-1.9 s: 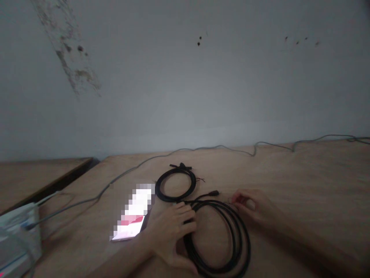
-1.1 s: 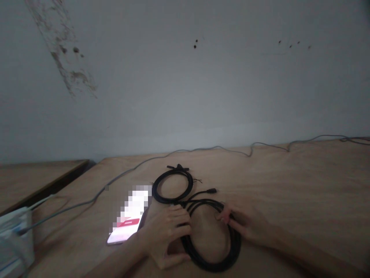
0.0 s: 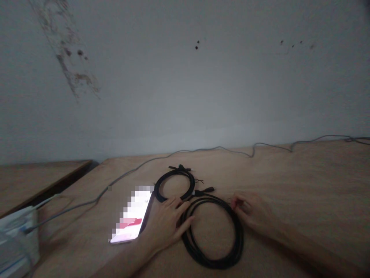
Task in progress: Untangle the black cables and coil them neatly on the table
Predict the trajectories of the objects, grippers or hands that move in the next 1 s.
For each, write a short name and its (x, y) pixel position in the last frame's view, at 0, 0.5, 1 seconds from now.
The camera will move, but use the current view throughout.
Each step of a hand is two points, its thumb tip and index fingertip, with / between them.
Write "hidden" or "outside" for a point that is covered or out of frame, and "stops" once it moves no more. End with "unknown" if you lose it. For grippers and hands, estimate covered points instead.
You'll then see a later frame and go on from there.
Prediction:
left hand: (193, 217)/(193, 207) (189, 214)/(186, 222) (194, 220)/(196, 213)

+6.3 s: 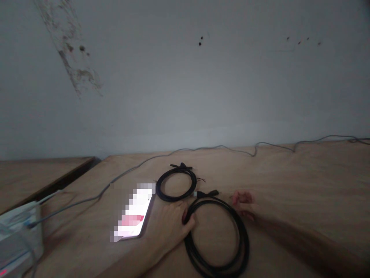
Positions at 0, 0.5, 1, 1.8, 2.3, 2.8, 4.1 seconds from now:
left hand: (191, 215)/(186, 221) (193, 215)/(191, 215) (193, 215)/(188, 221) (193, 215)/(188, 220) (194, 216)/(194, 205) (194, 222)/(197, 195) (191, 212)/(197, 204)

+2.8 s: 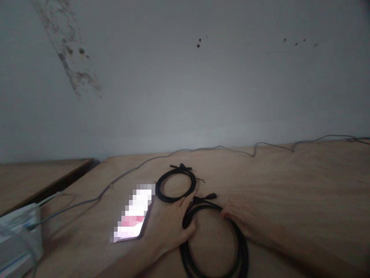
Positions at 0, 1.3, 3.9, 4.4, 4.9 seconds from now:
left hand: (193, 223)/(196, 196) (190, 212)/(196, 204) (188, 213)/(193, 205) stops
right hand: (229, 217)/(220, 220) (224, 213)/(217, 212) unknown

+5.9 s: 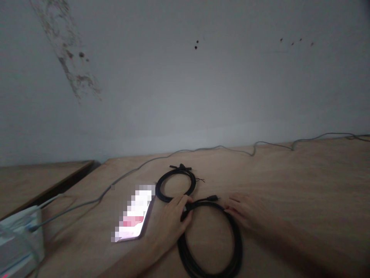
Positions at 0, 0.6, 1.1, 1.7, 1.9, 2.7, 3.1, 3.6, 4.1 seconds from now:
right hand: (227, 209)/(224, 211) (223, 213)/(221, 211) (222, 211)/(219, 208) (229, 210)/(224, 210) (227, 209)/(226, 211) (225, 210)/(227, 215) (226, 211)/(229, 219) (228, 217)/(229, 217) (226, 211)/(223, 214)

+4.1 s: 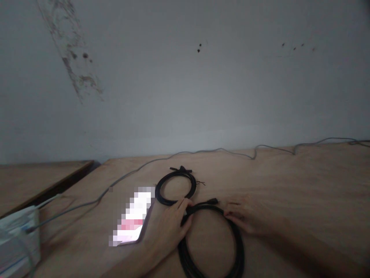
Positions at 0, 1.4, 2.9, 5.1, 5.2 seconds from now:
right hand: (227, 216)/(224, 218) (225, 216)/(221, 212) (231, 219)/(222, 215) (223, 207)/(225, 213) (224, 208)/(225, 214)

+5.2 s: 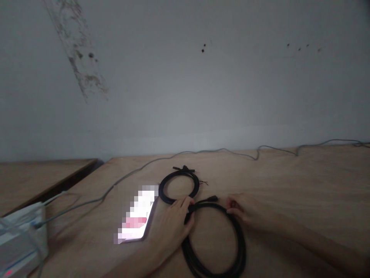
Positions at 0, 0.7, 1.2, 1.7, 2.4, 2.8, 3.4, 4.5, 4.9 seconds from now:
right hand: (227, 207)/(228, 214) (227, 208)/(230, 212) (225, 215)/(230, 215) (227, 211)/(232, 211) (226, 209)/(230, 213) (229, 209)/(230, 210) stops

